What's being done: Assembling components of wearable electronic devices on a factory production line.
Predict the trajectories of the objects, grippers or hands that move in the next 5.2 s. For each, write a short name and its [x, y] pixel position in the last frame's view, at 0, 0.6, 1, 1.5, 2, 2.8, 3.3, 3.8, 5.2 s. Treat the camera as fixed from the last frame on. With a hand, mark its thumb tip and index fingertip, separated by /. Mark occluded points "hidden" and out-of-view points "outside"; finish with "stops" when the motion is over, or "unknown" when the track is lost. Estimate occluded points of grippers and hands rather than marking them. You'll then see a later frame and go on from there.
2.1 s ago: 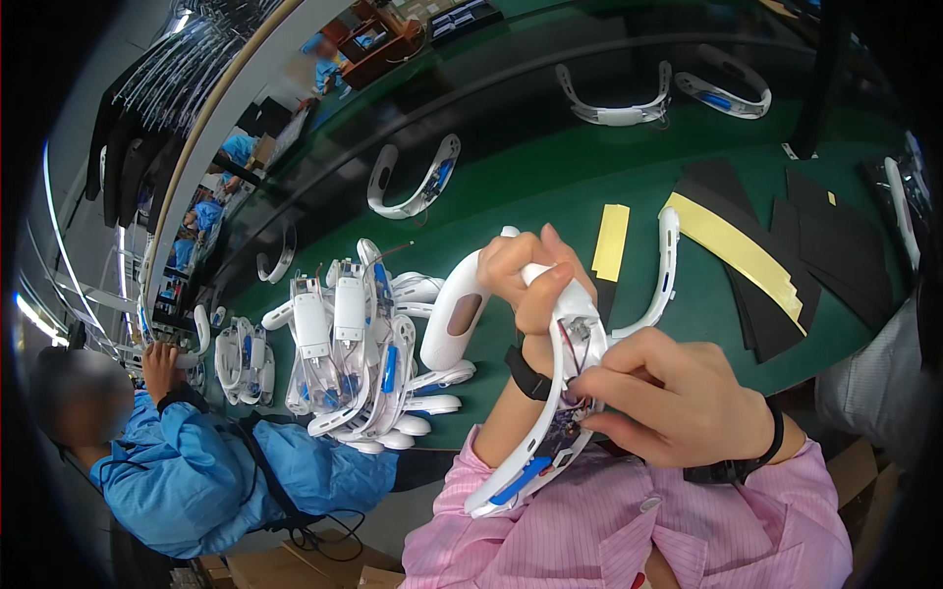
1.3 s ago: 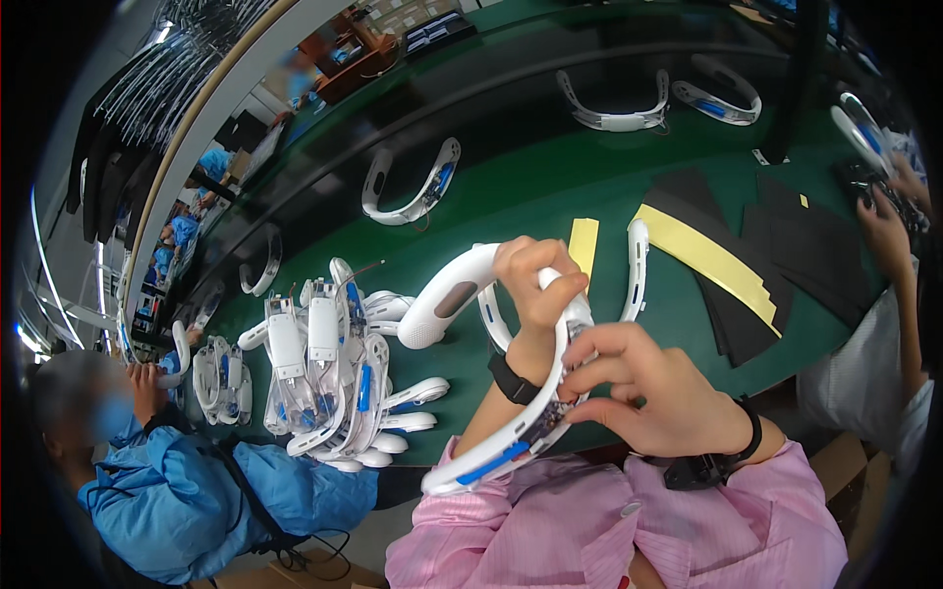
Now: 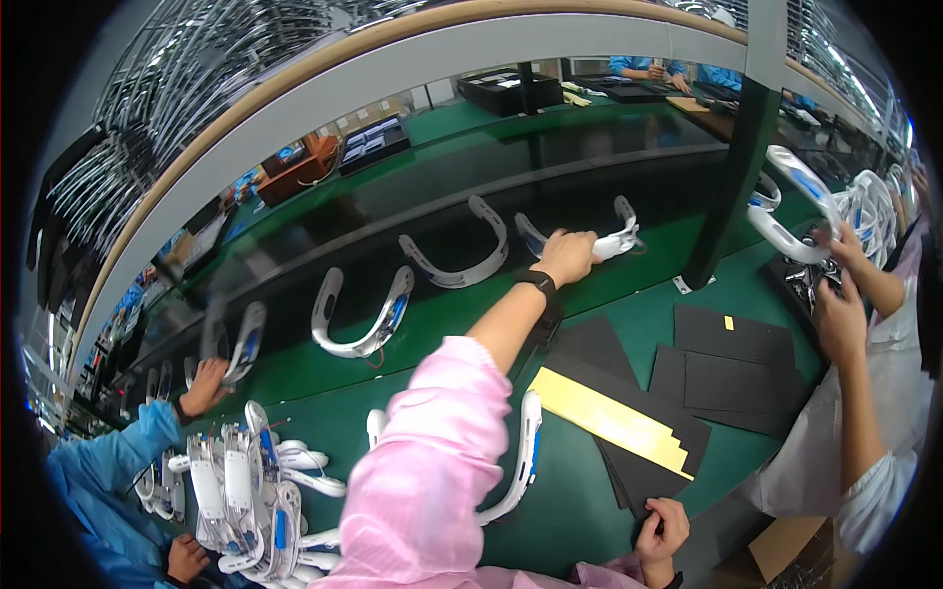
white U-shaped neck fan: [597, 246] outside [383, 575] [386, 558] [404, 586] outside [397, 575] [389, 566] [278, 395]
left hand: [595, 265]/[586, 247] [450, 575]/[466, 542] [398, 562]/[388, 529] [398, 578]/[385, 569] outside/[419, 572] outside/[494, 542] [492, 453]/[452, 456] [460, 426]/[434, 448] [332, 409]/[331, 378]
right hand: [656, 513]/[653, 503] [554, 558]/[546, 523] [515, 552]/[506, 536] [524, 509]/[523, 507] [542, 517]/[532, 510] [567, 560]/[546, 562] [451, 528]/[441, 514] [448, 545]/[440, 522] [541, 517]/[539, 502]

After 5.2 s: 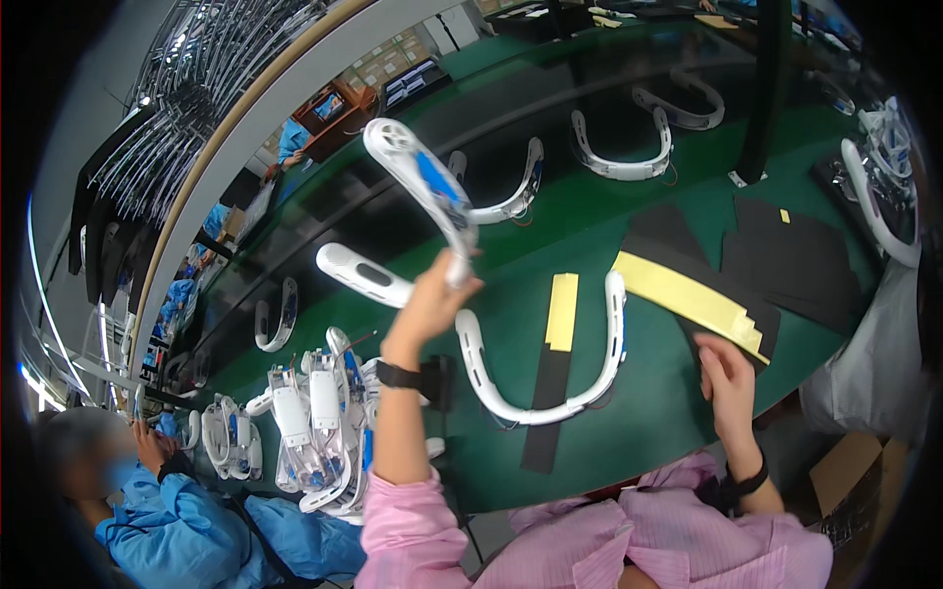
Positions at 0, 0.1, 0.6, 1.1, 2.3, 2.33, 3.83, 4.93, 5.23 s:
white U-shaped neck fan: [439, 250] [402, 245] [584, 177] stops
white U-shaped neck fan: [625, 169] [625, 169] [625, 169] [608, 157] [479, 454] [476, 451] [557, 505] [471, 408] [467, 410]
left hand: [478, 282]/[473, 250] [429, 261]/[421, 244] [594, 177]/[592, 147] [589, 165]/[590, 154] [444, 496]/[432, 482] [447, 498]/[434, 484] [568, 552]/[573, 501] [530, 330]/[513, 338] [538, 324]/[522, 342]
right hand: [703, 354]/[697, 341] [720, 378]/[714, 369] [683, 423]/[680, 414] [690, 406]/[686, 395] [560, 428]/[551, 421] [559, 428]/[549, 422] [622, 470]/[608, 458] [521, 410]/[516, 392] [534, 417]/[518, 426]

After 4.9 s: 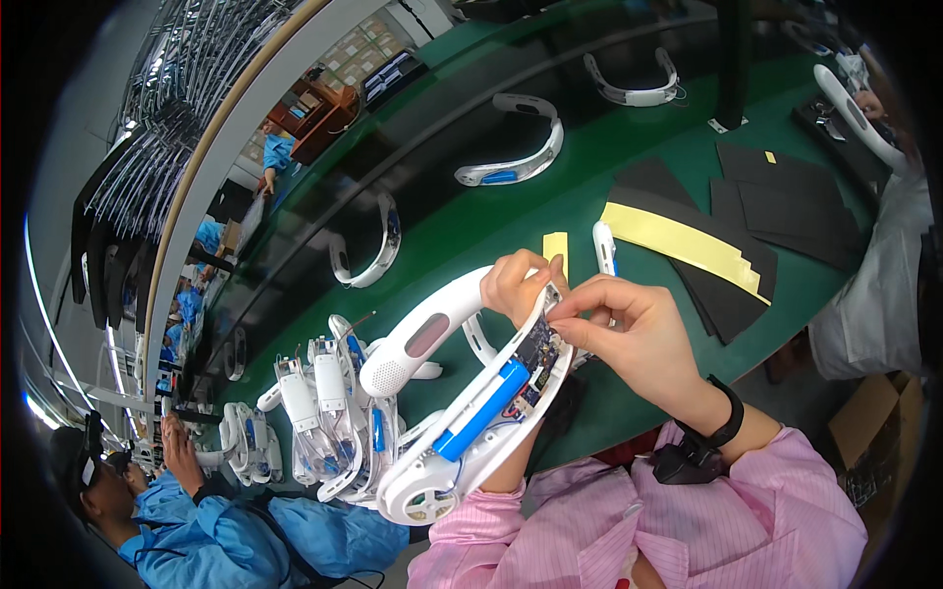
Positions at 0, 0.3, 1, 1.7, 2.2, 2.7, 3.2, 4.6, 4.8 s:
white U-shaped neck fan: [508, 339] [505, 339] [539, 153] [478, 195] [470, 198] stops
white U-shaped neck fan: [635, 96] [635, 96] [635, 96] [684, 80] [570, 215] [529, 394] [540, 393] [549, 405] [546, 398]
left hand: [555, 260]/[541, 266] [563, 252]/[551, 264] [605, 188]/[601, 171] [449, 200]/[442, 179] [577, 247]/[534, 142] [544, 433]/[490, 372] [513, 445]/[499, 432] [492, 434]/[485, 424] [493, 442]/[480, 425]
right hand: [561, 326]/[553, 310] [575, 330]/[560, 344] [631, 169]/[585, 161] [680, 86]/[680, 76] [591, 214]/[545, 179] [620, 376]/[604, 364] [623, 365]/[615, 349] [630, 339]/[632, 347] [629, 324]/[633, 338]

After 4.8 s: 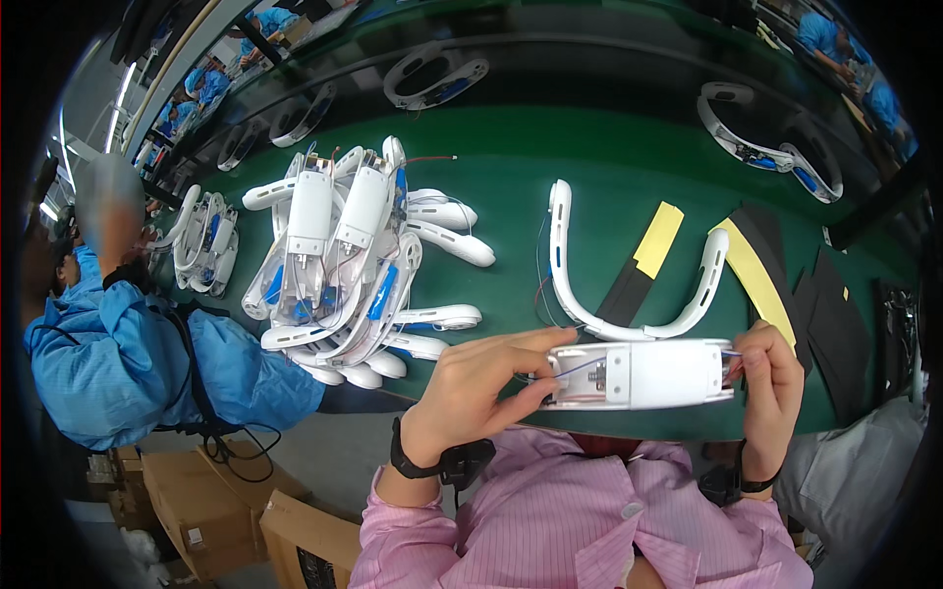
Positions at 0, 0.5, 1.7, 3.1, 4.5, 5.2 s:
white U-shaped neck fan: [651, 374] [664, 423] [744, 303] [685, 295] [616, 278] [727, 127]
left hand: [548, 386]/[548, 360] [735, 373]/[674, 404] [635, 220]/[619, 215] [630, 226]/[638, 271] [616, 222]/[609, 263] [686, 135]/[695, 125]
right hand: [745, 348]/[734, 361] [758, 369]/[751, 368] [645, 282]/[635, 264] [616, 368]/[626, 335] [597, 357]/[595, 330] [724, 369]/[726, 358]

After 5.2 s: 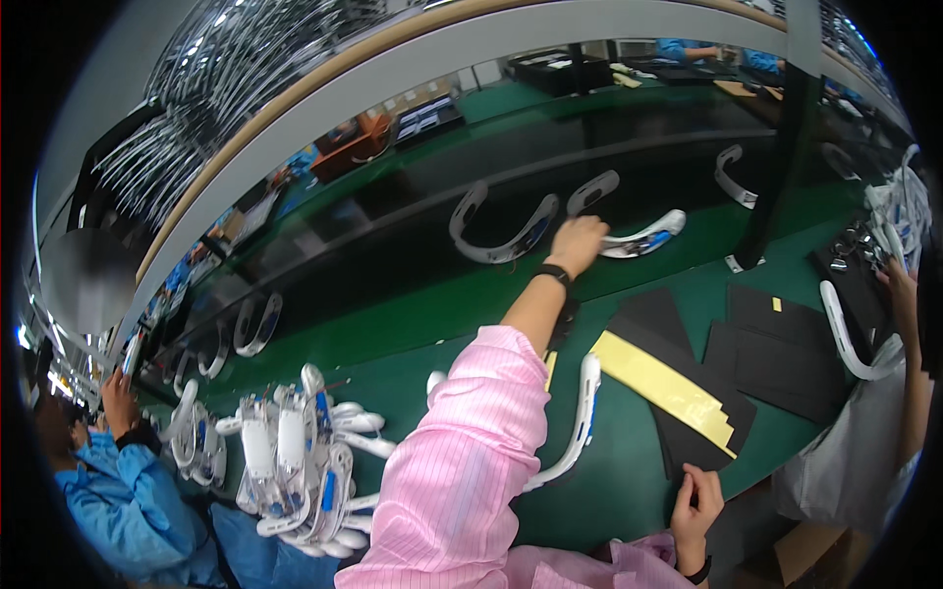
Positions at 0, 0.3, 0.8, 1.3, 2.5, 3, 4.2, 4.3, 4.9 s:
white U-shaped neck fan: [611, 241] [643, 250] [643, 250] [643, 250] [643, 250] [643, 250] [643, 250] [643, 250] hidden
white U-shaped neck fan: [501, 252] [515, 247] [494, 363] [515, 472] [547, 496] [542, 482] [552, 491] [552, 490] [578, 485]
left hand: [598, 245]/[604, 230] [494, 254]/[500, 241] [526, 331]/[516, 331] [469, 498]/[468, 473] [442, 517]/[429, 501] [437, 503]/[431, 493] [463, 564]/[443, 540] [463, 558]/[440, 536] [469, 541]/[452, 520]
right hand: [691, 476]/[689, 467] [687, 478]/[687, 470] [664, 440]/[667, 413] [591, 463]/[587, 457] [619, 435]/[615, 420] [599, 454]/[592, 452] [617, 451]/[594, 437] [616, 452]/[594, 443] [635, 459]/[622, 447]

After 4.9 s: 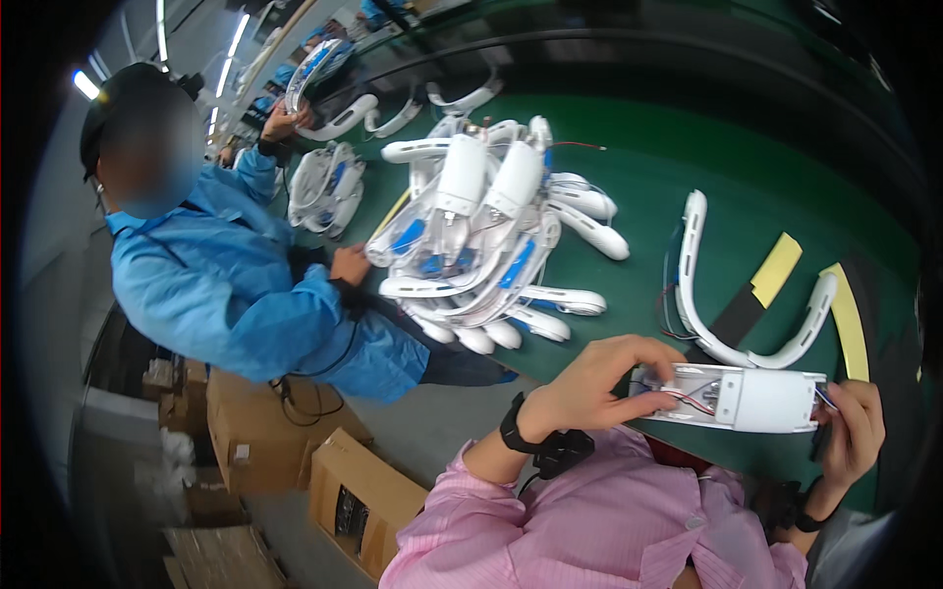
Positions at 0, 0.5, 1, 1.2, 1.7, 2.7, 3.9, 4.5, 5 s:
white U-shaped neck fan: [754, 399] [763, 432] [824, 502] [893, 433] [788, 329] [785, 325] [804, 139] stops
white U-shaped neck fan: [466, 102] [466, 102] [466, 102] [466, 102] [466, 102] [466, 102] [584, 115] [752, 117] [790, 428]
left hand: [664, 407]/[664, 374] [690, 424]/[686, 414] [795, 525]/[778, 529] [791, 482]/[831, 382] [791, 288]/[791, 272] [783, 280]/[779, 292] [608, 132]/[597, 113] [758, 186]/[759, 152] [826, 398]/[808, 386]
right hand: [829, 406]/[835, 387] [845, 373]/[842, 369] [844, 450]/[852, 433] [843, 438]/[880, 416] [790, 327]/[787, 312] [763, 379]/[784, 286] [800, 459]/[807, 443] [808, 440]/[807, 428] [849, 407]/[864, 384]

